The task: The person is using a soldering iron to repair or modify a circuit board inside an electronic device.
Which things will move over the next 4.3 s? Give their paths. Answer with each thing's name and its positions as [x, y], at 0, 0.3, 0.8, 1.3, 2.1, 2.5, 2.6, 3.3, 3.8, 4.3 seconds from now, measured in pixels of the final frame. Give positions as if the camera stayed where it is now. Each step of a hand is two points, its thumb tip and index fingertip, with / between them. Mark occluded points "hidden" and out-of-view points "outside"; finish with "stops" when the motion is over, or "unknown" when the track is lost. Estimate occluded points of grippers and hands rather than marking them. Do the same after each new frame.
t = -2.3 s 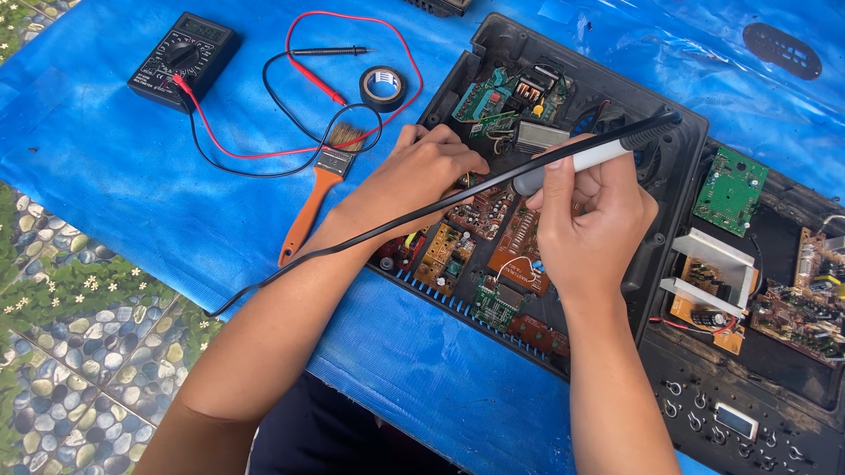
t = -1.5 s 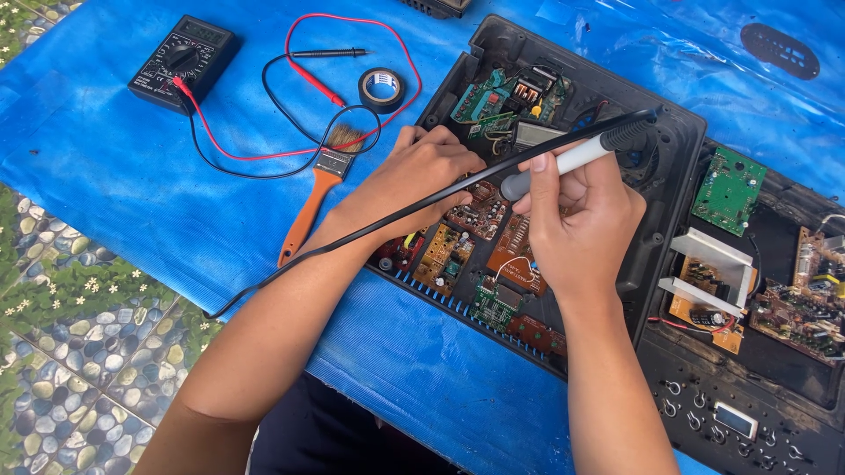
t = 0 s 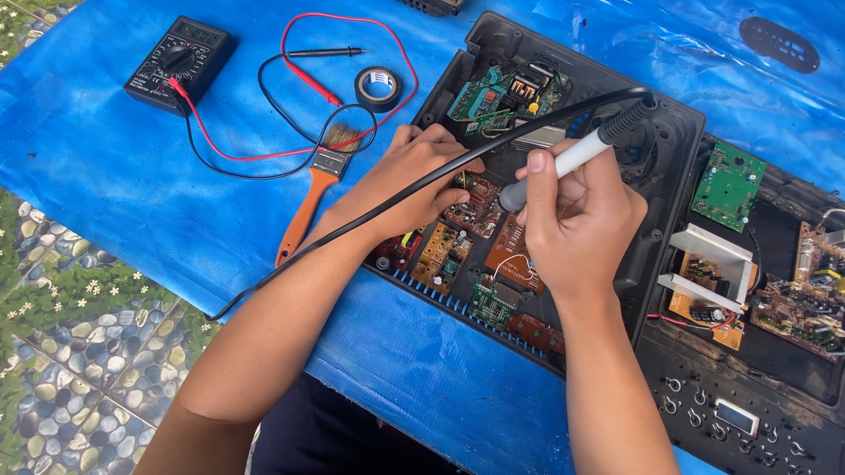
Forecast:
white and gray corded soldering iron: [560, 166] [557, 164] [575, 162] [582, 157] [574, 160] stops
right hand: [544, 153]/[540, 157] [538, 152]/[535, 154] [561, 149]/[555, 150] [570, 149]/[568, 140] [554, 145]/[555, 142] [551, 153]/[551, 149] [549, 152]/[549, 151] [557, 147]/[554, 144] [552, 147]/[556, 145] [547, 154]/[548, 150]

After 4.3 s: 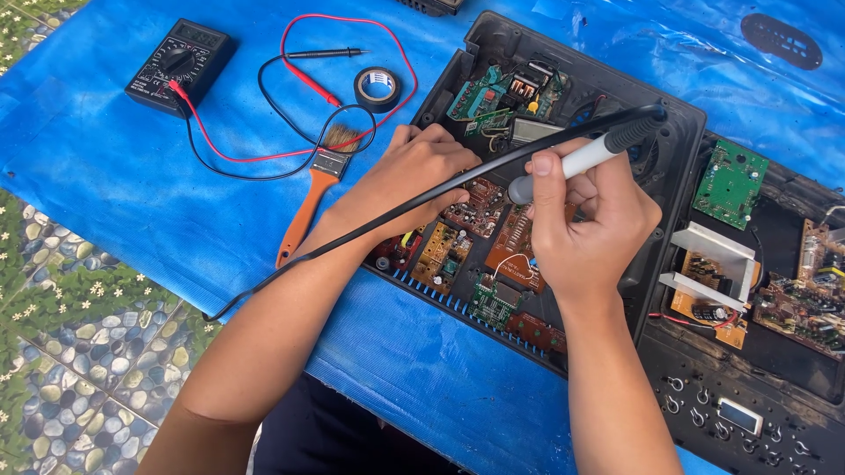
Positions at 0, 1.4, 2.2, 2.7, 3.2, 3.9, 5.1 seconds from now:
white and gray corded soldering iron: [569, 165] [545, 176] [550, 175] [561, 165] [578, 173] [565, 162] [523, 109]
left hand: [467, 197]/[472, 174] [468, 184]/[474, 172] [456, 170]/[475, 169] [456, 169]/[477, 170] [452, 169]/[477, 169] [469, 162]/[479, 148] [487, 204]/[505, 190]
right hand: [545, 153]/[546, 150] [521, 167]/[522, 161] [524, 163]/[525, 164] [538, 156]/[538, 153] [555, 154]/[557, 151] [545, 152]/[547, 144] [346, 415]/[504, 176]

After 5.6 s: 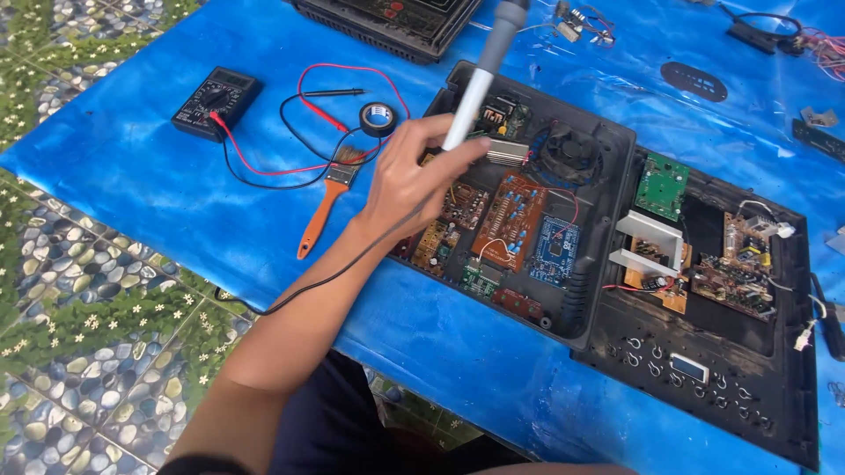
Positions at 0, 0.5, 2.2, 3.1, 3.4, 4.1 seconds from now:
white and gray corded soldering iron: [474, 95] [298, 7] [270, 109] stops
left hand: [460, 156]/[489, 139] [227, 34]/[245, 9] [177, 101]/[238, 81] [654, 417]/[670, 416] unknown

